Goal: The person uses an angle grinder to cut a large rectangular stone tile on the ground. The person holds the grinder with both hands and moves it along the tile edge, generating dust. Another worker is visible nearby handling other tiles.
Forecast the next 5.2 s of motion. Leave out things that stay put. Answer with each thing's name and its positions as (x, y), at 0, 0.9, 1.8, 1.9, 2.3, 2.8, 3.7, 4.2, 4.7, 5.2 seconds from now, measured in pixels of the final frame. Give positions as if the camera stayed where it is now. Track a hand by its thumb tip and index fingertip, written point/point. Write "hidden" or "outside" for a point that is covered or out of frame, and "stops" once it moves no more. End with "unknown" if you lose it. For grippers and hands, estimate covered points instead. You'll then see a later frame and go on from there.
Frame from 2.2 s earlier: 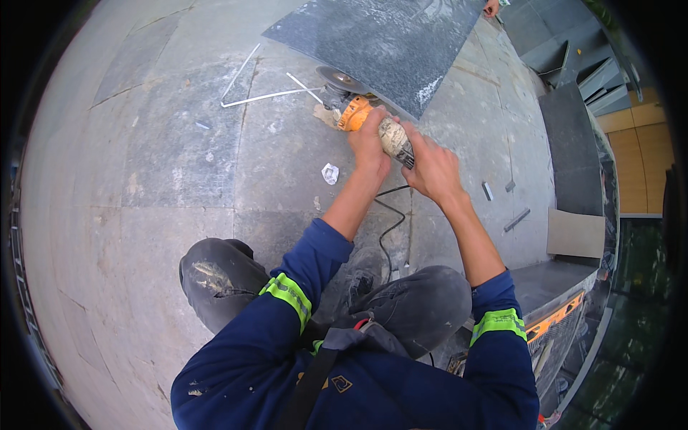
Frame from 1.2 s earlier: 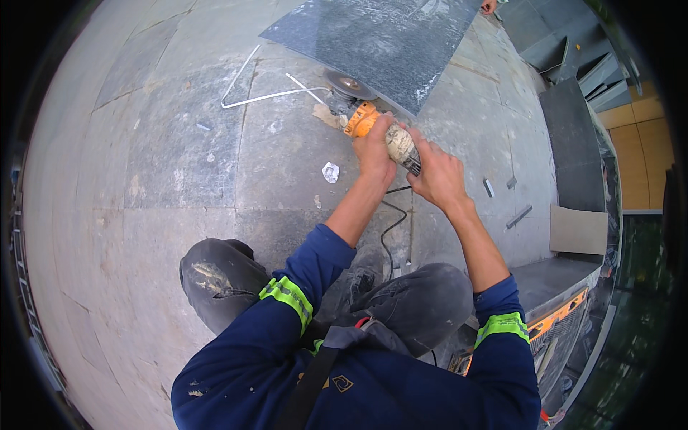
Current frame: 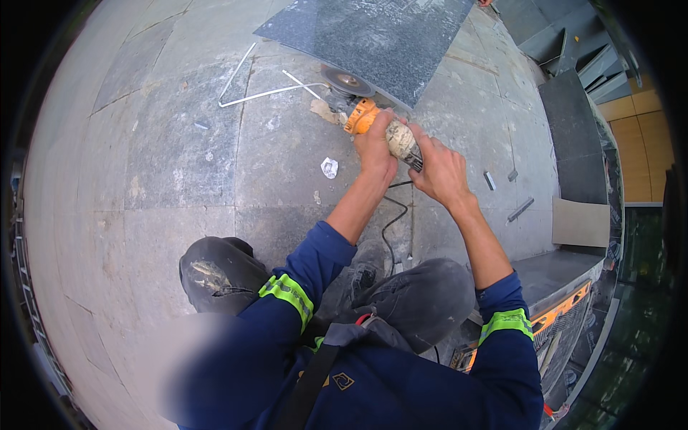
orange angle grinder: (371, 119) (371, 120) (343, 102) (340, 104) (363, 118) (358, 107) (368, 114) (357, 103) (373, 119) (360, 105)
left hand: (388, 110)/(387, 111) (387, 111)/(385, 110) (351, 91)/(359, 90) (350, 91)/(358, 90) (380, 108)/(379, 108) (374, 98)/(373, 98) (386, 107)/(384, 108) (375, 96)/(372, 96) (392, 112)/(389, 112) (377, 98)/(374, 98)
right hand: (416, 170)/(413, 124) (414, 170)/(412, 124) (392, 153)/(386, 114) (390, 151)/(385, 112) (411, 167)/(408, 122) (406, 157)/(402, 112) (413, 165)/(411, 120) (404, 155)/(400, 111) (417, 170)/(416, 125) (406, 155)/(403, 113)

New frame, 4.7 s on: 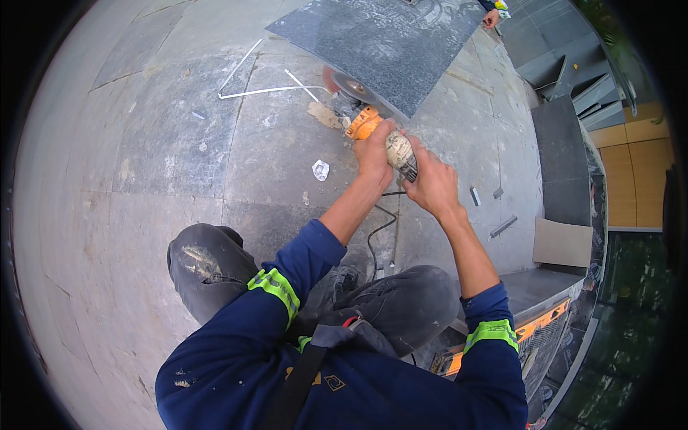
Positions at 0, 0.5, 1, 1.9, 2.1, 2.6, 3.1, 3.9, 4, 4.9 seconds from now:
orange angle grinder: (372, 127) (360, 112) (371, 124) (359, 112) (373, 128) (366, 120) (365, 119) (358, 113) (360, 114) (367, 121)
left hand: (390, 121)/(387, 122) (377, 107)/(374, 107) (388, 119)/(385, 118) (376, 106)/(374, 105) (391, 123)/(388, 122) (385, 115)/(381, 114) (383, 114)/(379, 113) (376, 106)/(374, 106) (377, 106)/(374, 107) (385, 114)/(383, 116)
right hand: (409, 179)/(412, 136) (399, 165)/(401, 124) (406, 178)/(410, 135) (397, 164)/(399, 124) (409, 180)/(413, 139) (404, 172)/(407, 131) (403, 173)/(406, 132) (399, 166)/(400, 125) (400, 167)/(401, 126) (406, 173)/(408, 131)

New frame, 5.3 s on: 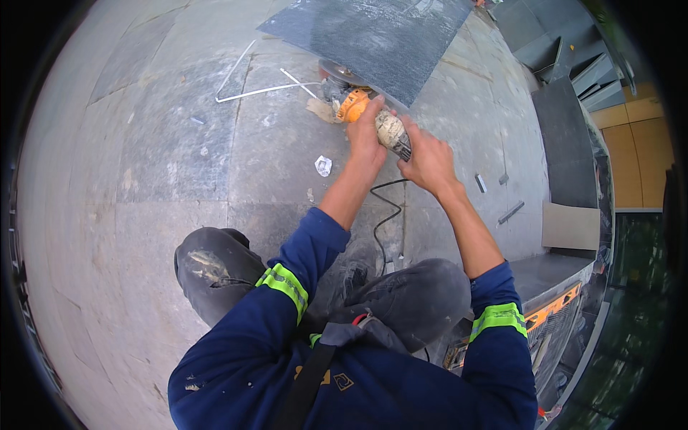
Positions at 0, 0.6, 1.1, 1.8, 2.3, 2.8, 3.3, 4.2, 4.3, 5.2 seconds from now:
orange angle grinder: (363, 110) (371, 117) (364, 111) (370, 118) (374, 114) (364, 120) (351, 103) (356, 111) (357, 111) (364, 113)
left hand: (380, 101)/(377, 101) (389, 110)/(386, 111) (382, 103)/(379, 104) (388, 110)/(385, 111) (381, 105)/(380, 105) (373, 108)/(377, 109) (359, 92)/(365, 93) (363, 99)/(371, 102) (362, 98)/(371, 101) (370, 100)/(378, 104)

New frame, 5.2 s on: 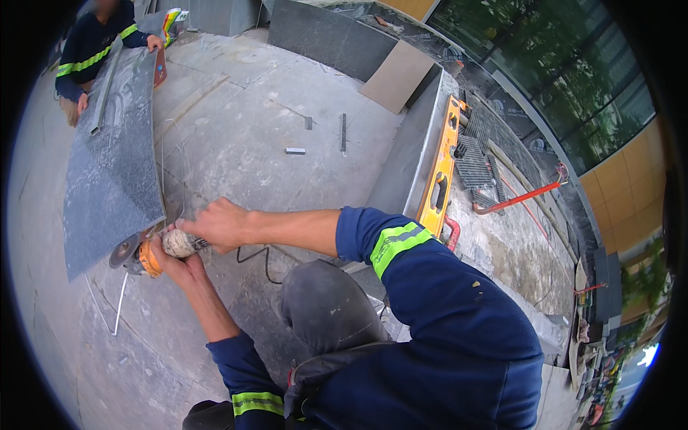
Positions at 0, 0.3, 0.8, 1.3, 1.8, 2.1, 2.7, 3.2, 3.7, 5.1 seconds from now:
orange angle grinder: (159, 250) (153, 254) (165, 248) (168, 243) (158, 245) (163, 246) (161, 245) (172, 241) (166, 245) (160, 245)
left hand: (154, 235)/(160, 230) (150, 235)/(155, 231) (163, 230)/(165, 229) (165, 228)/(168, 226) (157, 227)/(160, 227) (162, 228)/(165, 228) (160, 228)/(162, 227) (169, 225)/(172, 225) (164, 226)/(166, 227) (158, 227)/(161, 228)
right hand: (216, 238)/(184, 221) (211, 236)/(181, 222) (223, 236)/(188, 216) (226, 235)/(190, 211) (214, 235)/(179, 214) (221, 236)/(186, 214) (217, 234)/(183, 213) (230, 232)/(195, 209) (222, 233)/(187, 213) (215, 236)/(181, 214)

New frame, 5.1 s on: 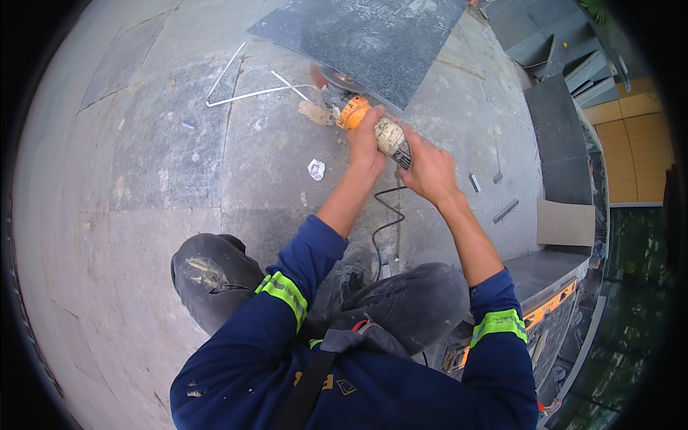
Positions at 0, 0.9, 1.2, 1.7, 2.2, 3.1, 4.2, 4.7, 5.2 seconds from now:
orange angle grinder: (362, 116) (378, 131) (371, 125) (364, 117) (376, 128) (373, 125) (380, 132) (371, 125) (377, 130)
left hand: (381, 108)/(378, 110) (395, 123)/(393, 125) (391, 118)/(387, 117) (382, 109)/(380, 111) (393, 121)/(391, 123) (391, 118)/(388, 120) (397, 125)/(395, 126) (389, 117)/(387, 119) (394, 121)/(392, 123)
right hand: (405, 169)/(406, 126) (419, 182)/(420, 139) (414, 176)/(415, 133) (407, 171)/(409, 127) (417, 182)/(420, 139) (414, 181)/(418, 138) (420, 187)/(424, 144) (413, 177)/(416, 136) (416, 183)/(420, 142)

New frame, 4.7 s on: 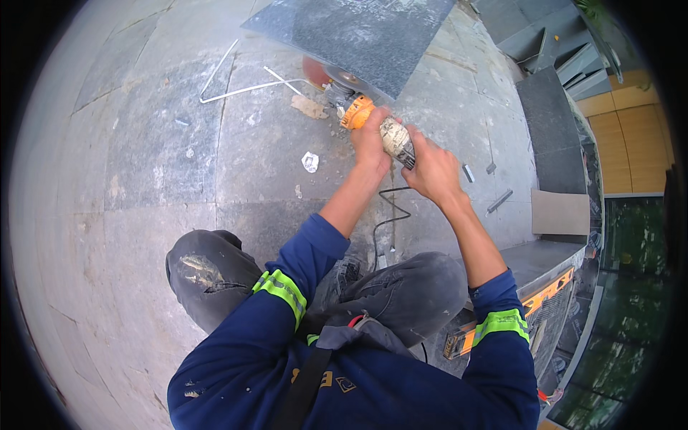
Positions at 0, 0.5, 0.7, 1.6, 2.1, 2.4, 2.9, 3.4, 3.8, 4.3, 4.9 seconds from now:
orange angle grinder: (367, 116) (372, 122) (379, 128) (381, 128) (361, 110) (370, 119) (378, 124) (368, 116) (371, 119) (380, 128) (368, 116)
left hand: (384, 108)/(382, 111) (389, 112)/(387, 114) (397, 121)/(394, 121) (399, 122)/(396, 123) (378, 102)/(377, 104) (389, 111)/(386, 113) (396, 118)/(393, 119) (385, 107)/(382, 109) (389, 111)/(386, 111) (398, 121)/(396, 121) (385, 107)/(384, 109)
right hand: (409, 168)/(411, 127) (412, 174)/(416, 133) (420, 181)/(423, 139) (422, 183)/(425, 141) (405, 163)/(407, 123) (413, 174)/(416, 131) (419, 178)/(422, 137) (408, 166)/(411, 126) (411, 170)/(414, 130) (420, 179)/(424, 139) (412, 166)/(413, 127)

